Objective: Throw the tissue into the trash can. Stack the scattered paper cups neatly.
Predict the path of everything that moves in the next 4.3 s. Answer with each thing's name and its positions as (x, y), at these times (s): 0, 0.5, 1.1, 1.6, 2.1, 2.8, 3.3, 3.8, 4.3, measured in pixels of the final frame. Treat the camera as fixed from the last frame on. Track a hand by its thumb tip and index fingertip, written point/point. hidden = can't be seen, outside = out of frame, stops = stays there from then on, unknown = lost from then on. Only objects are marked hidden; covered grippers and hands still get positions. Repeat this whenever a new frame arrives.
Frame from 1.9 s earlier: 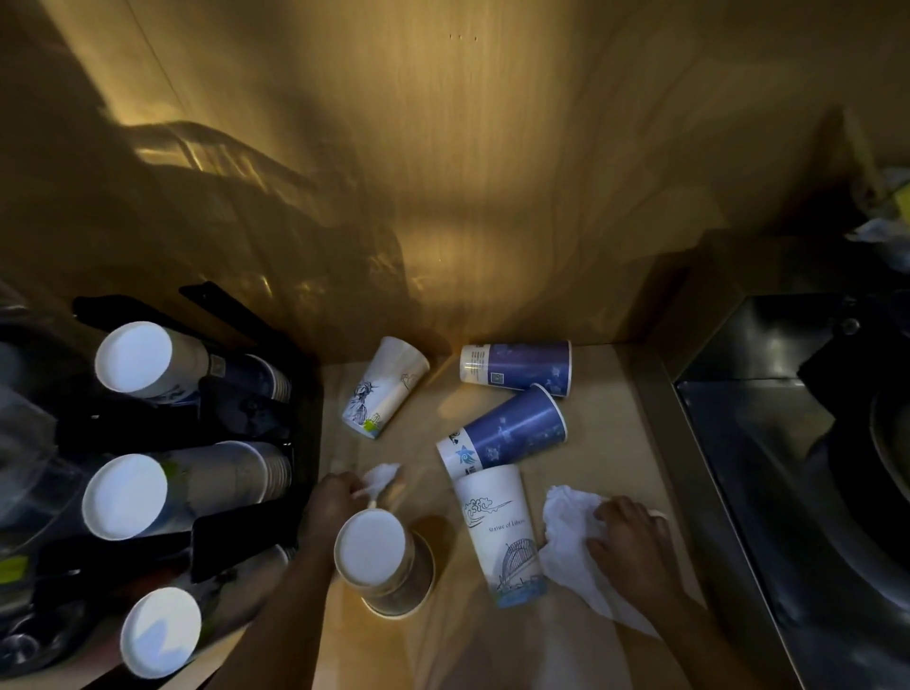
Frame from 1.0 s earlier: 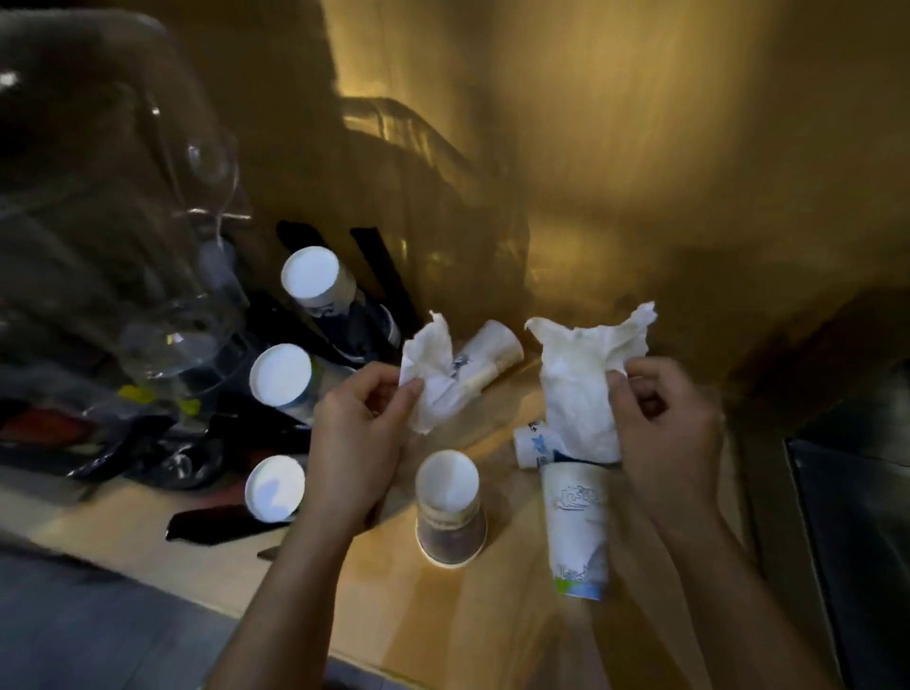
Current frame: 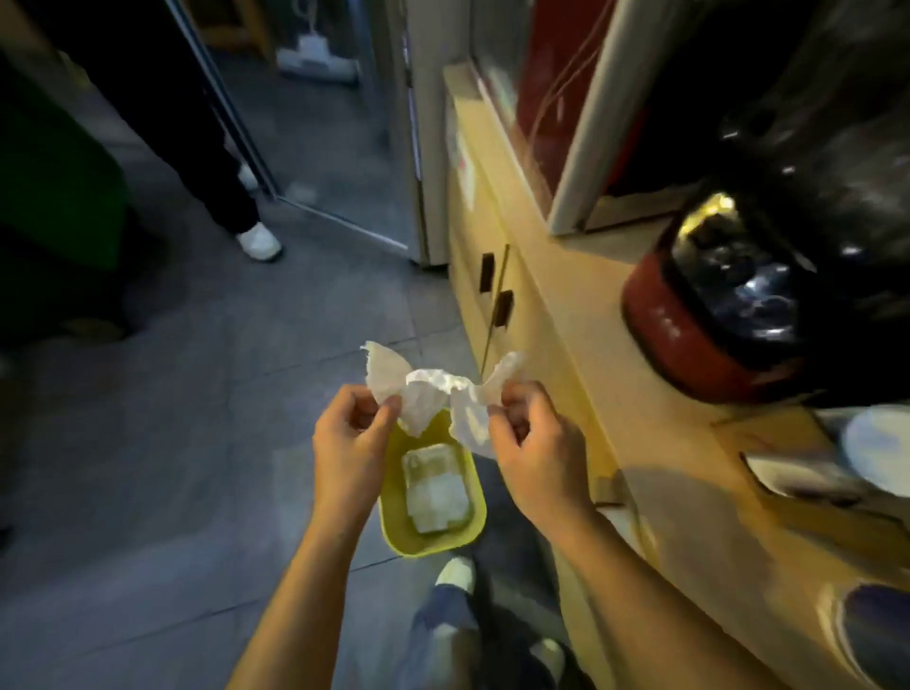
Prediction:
small crumpled white tissue: (402, 387) (414, 475) (419, 453) hidden hidden hidden hidden hidden hidden
large white tissue: (476, 403) (433, 474) (427, 482) (427, 482) hidden hidden hidden hidden hidden
left hand: (395, 396)/(393, 409) (413, 484)/(410, 483) (420, 427)/(416, 403) (514, 190)/(511, 149) outside outside outside outside outside
right hand: (487, 403)/(497, 402) (440, 475)/(445, 470) (453, 420)/(462, 404) (545, 186)/(566, 133) outside outside outside outside outside

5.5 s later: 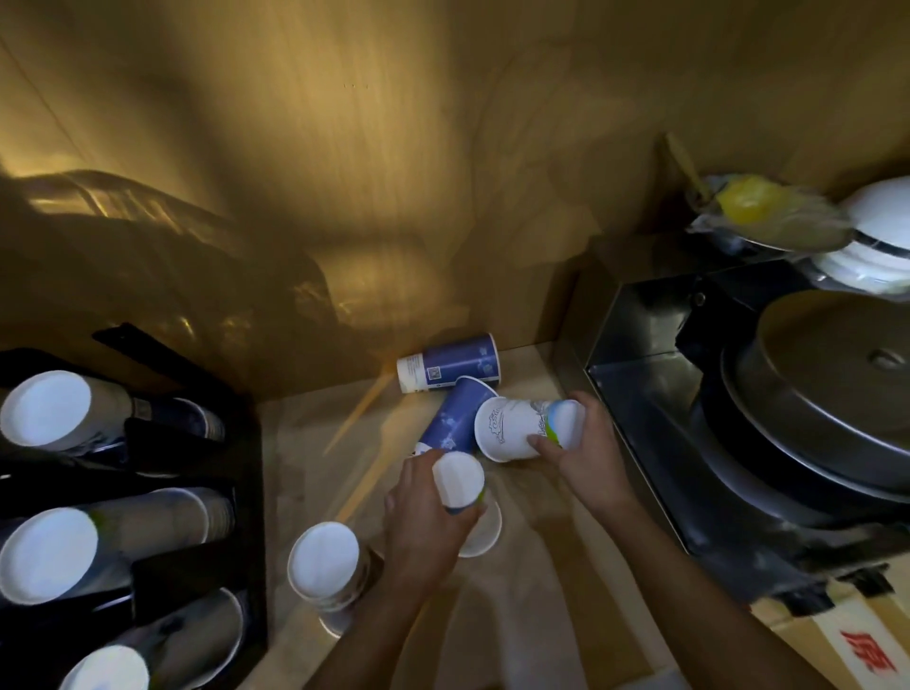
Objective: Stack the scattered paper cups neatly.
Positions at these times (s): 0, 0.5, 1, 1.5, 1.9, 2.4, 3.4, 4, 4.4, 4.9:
white paper cup with blue-green base: (526, 428) (515, 419) (482, 480) (480, 491) stops
blue paper cup with starfish print: (455, 418) (455, 418) (455, 418) (455, 418) (455, 418) (456, 436) (370, 377) (372, 398) (378, 413) hidden
blue paper cup with QR code: (449, 364) (449, 364) (449, 364) (449, 364) (449, 364) (438, 357) (458, 371) (429, 315) (369, 286) (374, 378)
left hand: (489, 503)/(448, 452) (504, 520)/(462, 470) (496, 512)/(454, 465) (494, 507)/(470, 465) (456, 438)/(437, 405) (445, 476)/(418, 456) (380, 373)/(360, 325) (387, 402)/(366, 346) (388, 403)/(365, 358) (391, 397)/(373, 357)
right hand: (528, 440)/(563, 397) (516, 419)/(544, 354) (476, 498)/(490, 423) (468, 508)/(475, 441) (457, 462)/(461, 415) (428, 371)/(428, 345) (437, 397)/(413, 347) (418, 331)/(435, 271) (385, 318)/(398, 250) (380, 395)/(372, 354)

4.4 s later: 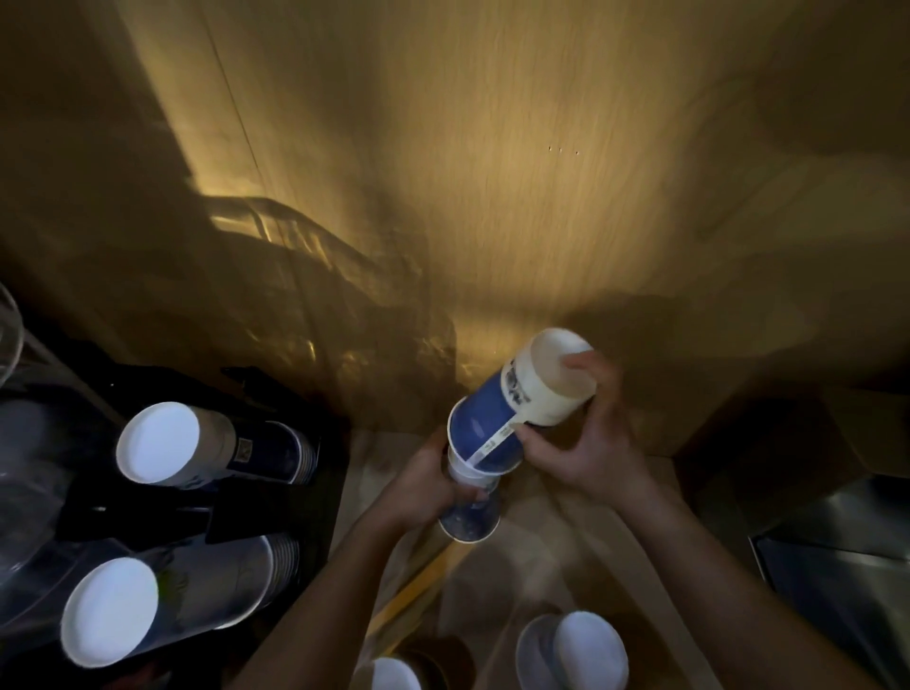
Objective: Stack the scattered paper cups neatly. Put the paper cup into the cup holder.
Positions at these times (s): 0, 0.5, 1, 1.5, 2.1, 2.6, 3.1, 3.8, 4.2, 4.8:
blue paper cup with QR code: (515, 404) (478, 472) (479, 488) outside stops
stack of blue paper cups: (401, 673) (401, 673) (401, 673) (401, 673) outside (381, 619) (368, 543) (347, 598) (339, 619) (385, 659)
white paper cup with sketch drawings: hidden hidden hidden hidden hidden (347, 518) (313, 564) (314, 685) (360, 645) (497, 556)
left hand: (486, 500)/(473, 433) (492, 495)/(481, 434) (495, 498)/(480, 432) (420, 485)/(428, 482) (377, 668)/outside (404, 600)/(354, 507) (446, 589)/(324, 435) (421, 614)/(286, 494) (401, 645)/(290, 517) outside/(350, 555)
right hand: (518, 429)/(558, 354) (480, 486)/(483, 434) (484, 484)/(484, 436) (423, 499)/(428, 476) (405, 650)/outside (382, 661)/(399, 545) (423, 521)/(387, 488) (476, 456)/(466, 511) (526, 509)/(473, 438) (515, 529)/(573, 410)

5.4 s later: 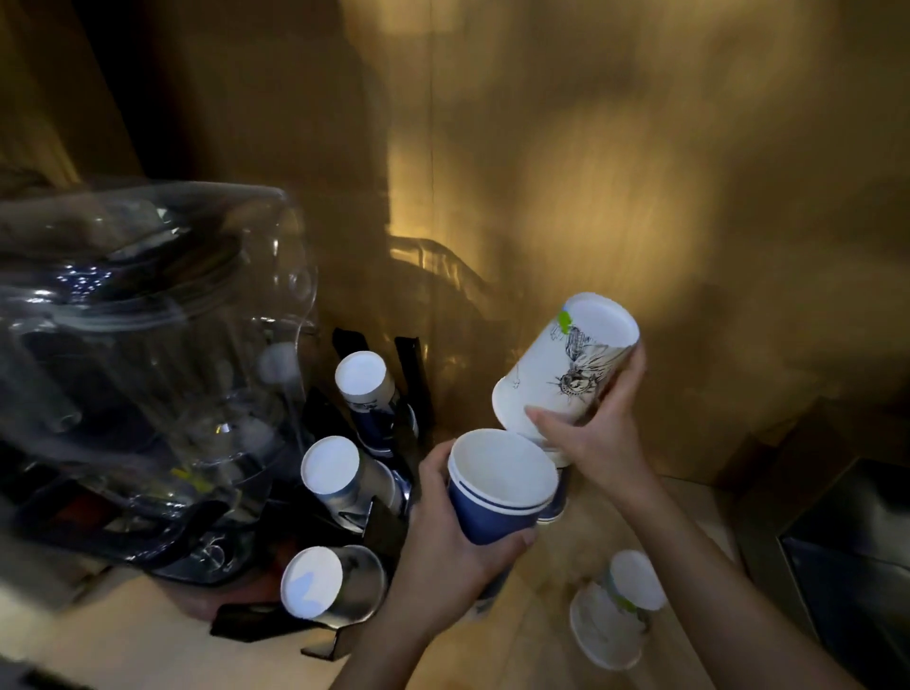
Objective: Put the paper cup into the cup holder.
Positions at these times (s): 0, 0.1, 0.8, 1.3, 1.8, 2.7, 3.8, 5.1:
stack of blue paper cups: (498, 505) (490, 511) (527, 550) (549, 561) (542, 544) (548, 471) (542, 469) (370, 326)
white paper cup with sketch drawings: (566, 373) (550, 371) (652, 499) (602, 601) (590, 604) stops
left hand: (543, 541)/(474, 437) (534, 543)/(465, 447) (563, 549)/(498, 474) (578, 547)/(519, 481) (567, 498)/(523, 457) (594, 502)/(534, 411) (593, 500)/(519, 402) (305, 309)/(365, 340)
right hand: (527, 416)/(610, 323) (515, 413)/(603, 309) (615, 542)/(712, 450) (610, 645)/(617, 576) (669, 524)/(666, 506) (584, 440)/(577, 455) (566, 442)/(552, 447) (358, 395)/(383, 334)

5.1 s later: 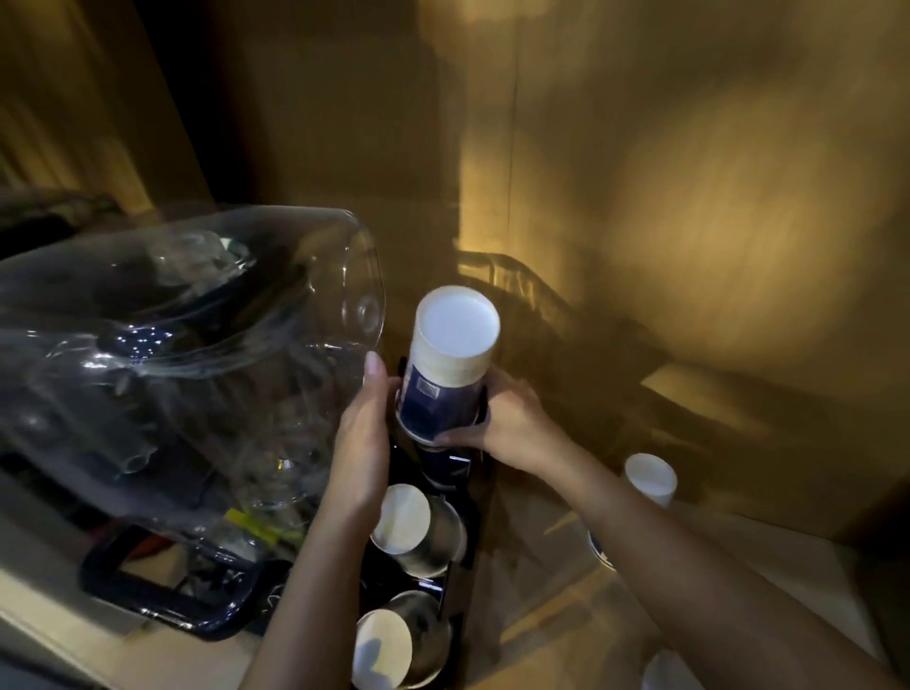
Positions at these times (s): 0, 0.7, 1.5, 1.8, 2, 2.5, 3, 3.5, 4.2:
stack of blue paper cups: (445, 366) (441, 420) (439, 428) stops
white paper cup with sketch drawings: (668, 674) (668, 674) (668, 674) outside (675, 681) (596, 536) (440, 462) (405, 493) hidden
left hand: (377, 355)/(438, 379) (455, 429)/(412, 381) outside/(677, 598) outside/(688, 673) outside/(668, 658) (552, 597)/(553, 564) (373, 516)/(369, 482) (399, 535)/(364, 467) (469, 511)/(440, 455)
right hand: (428, 439)/(453, 365) (452, 437)/(454, 378) (699, 661)/(732, 575) outside/(714, 625) (689, 688)/(715, 601) (612, 562)/(657, 461) (422, 508)/(458, 399) (385, 529)/(397, 442) (462, 509)/(451, 439)

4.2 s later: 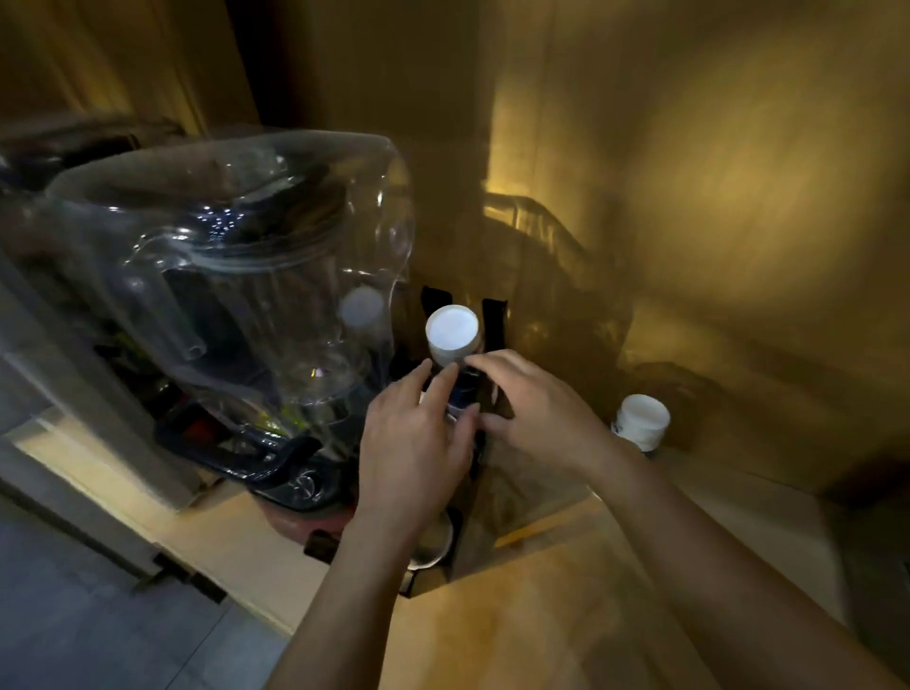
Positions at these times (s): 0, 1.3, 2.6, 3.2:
blue paper cup with QR code: (637, 430) (628, 467) (460, 285) (458, 330)
left hand: (473, 405)/(451, 361) (640, 516)/(611, 460) (420, 271)/(448, 277) (470, 332)/(446, 289)
right hand: (468, 409)/(462, 350) (620, 450)/(637, 402) (444, 274)/(479, 203) (471, 339)/(469, 284)

